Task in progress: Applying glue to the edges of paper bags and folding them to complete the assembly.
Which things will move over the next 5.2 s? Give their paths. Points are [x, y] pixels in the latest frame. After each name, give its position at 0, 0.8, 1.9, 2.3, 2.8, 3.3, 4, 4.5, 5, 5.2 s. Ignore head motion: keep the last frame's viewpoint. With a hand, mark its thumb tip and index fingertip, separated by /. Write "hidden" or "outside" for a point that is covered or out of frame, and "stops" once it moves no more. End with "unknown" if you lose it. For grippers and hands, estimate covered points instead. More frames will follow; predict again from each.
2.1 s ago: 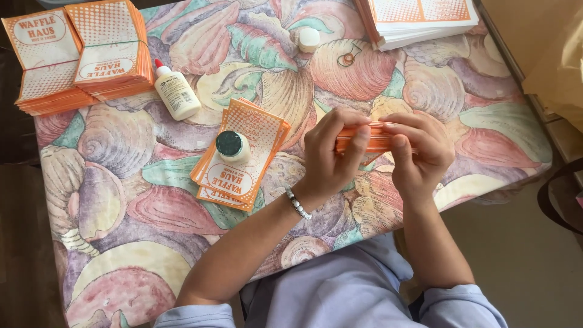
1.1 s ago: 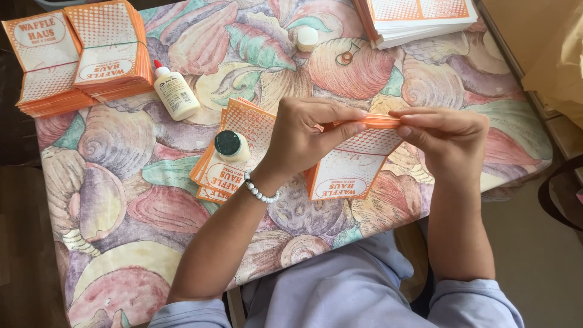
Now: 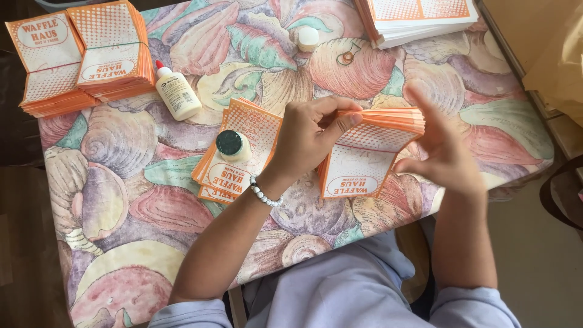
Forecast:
rubber-banded bundle of orange paper bags: [366, 151] [377, 143] [379, 145] [378, 144] [61, 217] [99, 195] [97, 191] [101, 195] [97, 190] [97, 190]
left hand: [360, 116]/[362, 108] [345, 153]/[343, 151] [339, 148]/[341, 139] [341, 153]/[341, 144] [39, 221]/[41, 204] [73, 189]/[54, 182] [148, 167]/[29, 145] [143, 149]/[95, 136] [190, 151]/[149, 112] [214, 172]/[198, 134]
right hand: [391, 167]/[403, 98] [384, 159]/[393, 145] [385, 154]/[392, 151] [401, 153]/[406, 158] [383, 139]/[377, 120] [349, 115]/[348, 107] [354, 130]/[348, 114] [354, 133]/[349, 117] [280, 167]/[268, 111] [235, 174]/[218, 127]

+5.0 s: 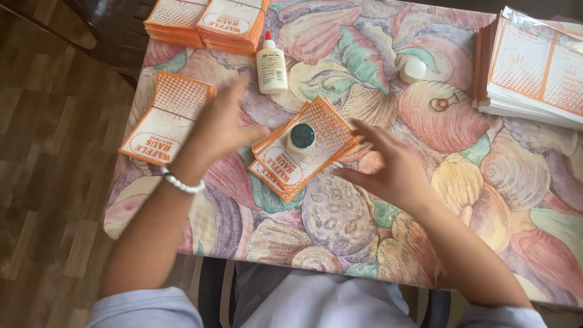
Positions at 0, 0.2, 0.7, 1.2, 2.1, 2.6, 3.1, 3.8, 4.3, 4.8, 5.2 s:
thick loose stack of orange paper bags: [303, 148] [303, 148] [304, 146] [312, 149] [371, 158] [371, 131] [349, 125] [383, 128] [350, 78] [354, 68] [355, 64]
small bottle with green cap: [302, 138] [297, 138] [412, 98] stops
left hand: [260, 123]/[243, 72] [269, 150]/[271, 109] [280, 152]/[279, 123] [286, 154]/[293, 134] [369, 155]/[335, 83] [370, 145]/[347, 87] [367, 142]/[341, 120] [374, 132]/[355, 130] [350, 81]/[340, 67] [327, 69]/[328, 64] [332, 64]/[332, 56]
right hand: [336, 176]/[351, 121] [291, 161]/[298, 114] [390, 110]/[434, 74] [366, 140]/[384, 114] [362, 130]/[405, 77] [367, 137]/[420, 81] [332, 167]/[354, 94] [414, 167]/[415, 99] [364, 85]/[374, 54] [373, 65]/[372, 58] [373, 52]/[381, 50]

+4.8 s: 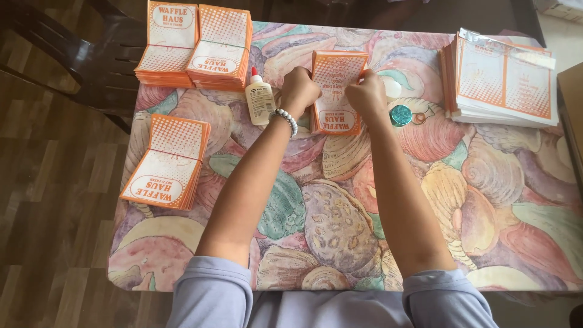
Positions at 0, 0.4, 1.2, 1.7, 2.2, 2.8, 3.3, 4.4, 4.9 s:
thick loose stack of orange paper bags: [338, 92] [338, 89] [329, 98] [327, 95] [333, 98] [331, 104] stops
small white jar: [392, 88] [392, 88] [392, 88] [392, 88] [356, 67] [334, 90] stops
left hand: [313, 94]/[314, 90] [317, 90]/[316, 83] [327, 117]/[306, 72] [312, 110]/[302, 116] [324, 111]/[320, 114] [317, 102]/[320, 100] [311, 117]/[312, 117] [313, 122]/[309, 119] [313, 120]/[313, 111]
right hand: [355, 88]/[353, 81] [354, 77]/[360, 74] [357, 77]/[349, 90] [386, 73]/[394, 47] [350, 69]/[361, 69] [326, 101]/[333, 91] [335, 127]/[336, 125] [345, 113]/[344, 115] [336, 117]/[337, 117]

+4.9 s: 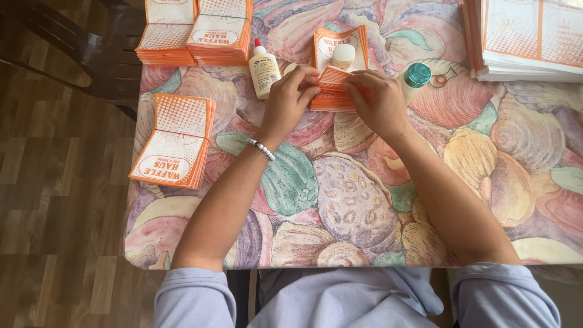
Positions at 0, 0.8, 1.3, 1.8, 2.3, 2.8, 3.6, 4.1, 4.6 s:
left hand: [321, 87]/[320, 76] [326, 98]/[320, 88] [324, 93]/[325, 89] [324, 92]/[315, 82] [322, 89]/[323, 84] [324, 90]/[320, 91] [326, 87]/[318, 85] [324, 87]/[320, 83] [316, 88]/[320, 78]
right hand: [346, 82]/[346, 82] [352, 77]/[348, 72] [341, 94]/[340, 91] [345, 79]/[346, 80] [339, 86]/[341, 84] [352, 75]/[347, 73] [345, 79]/[345, 79] [340, 83]/[342, 82] [352, 76]/[345, 81]

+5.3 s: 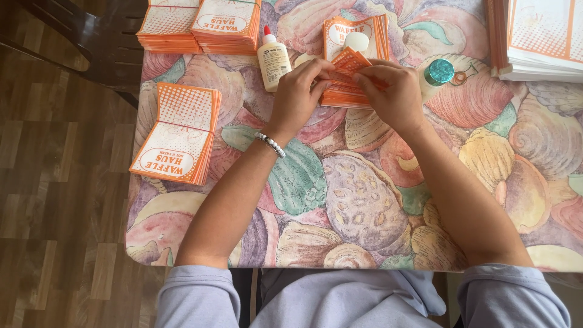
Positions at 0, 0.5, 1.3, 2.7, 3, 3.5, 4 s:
small white jar: [356, 43] [356, 43] [356, 43] [354, 41] [392, 30] [370, 56] [356, 73]
thin stack of orange paper bags: hidden hidden hidden [364, 54] [358, 6] [390, 55] [464, 131]
left hand: [329, 81]/[333, 70] [335, 79]/[331, 68] [329, 83]/[337, 81] [334, 70]/[342, 61] [335, 16]/[335, 12] [344, 91]/[367, 87] [412, 145]/[422, 94]
right hand: [356, 74]/[355, 75] [354, 78]/[354, 78] [356, 75]/[354, 73] [349, 47]/[352, 39] [382, 17]/[400, 19] [445, 121]/[404, 68] [439, 138]/[452, 122]

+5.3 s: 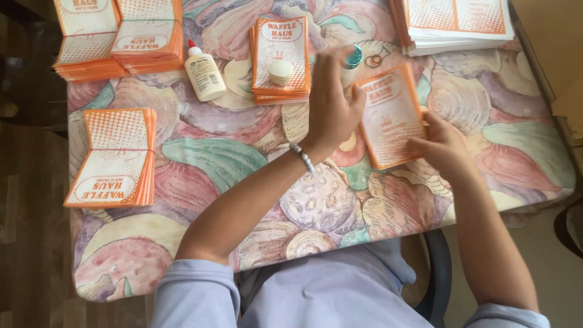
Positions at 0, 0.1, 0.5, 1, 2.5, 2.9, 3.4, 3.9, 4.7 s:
white glue bottle with red tip: [205, 75] [205, 75] [205, 75] [205, 75] [205, 75] [200, 71] [363, 84] [543, 232] [384, 228]
thin stack of orange paper bags: [390, 117] [391, 116] [388, 119] [371, 113] stops
single paper bag sheet: hidden hidden hidden [405, 116] [356, 162] stops
left hand: [351, 88]/[355, 54] [363, 114]/[374, 92] [373, 157]/[369, 138] [374, 161]/[367, 126] [343, 198]/[360, 175] [338, 195]/[356, 178] [336, 206]/[362, 180] [342, 209]/[377, 188] [343, 215]/[368, 197]
right hand: [412, 142]/[409, 118] [409, 140]/[417, 112] [400, 156]/[420, 144] [432, 152]/[435, 145] [337, 121]/[344, 107] [217, 88]/[183, 85] [361, 104]/[374, 89] [533, 217]/[537, 225] [361, 217]/[369, 213]

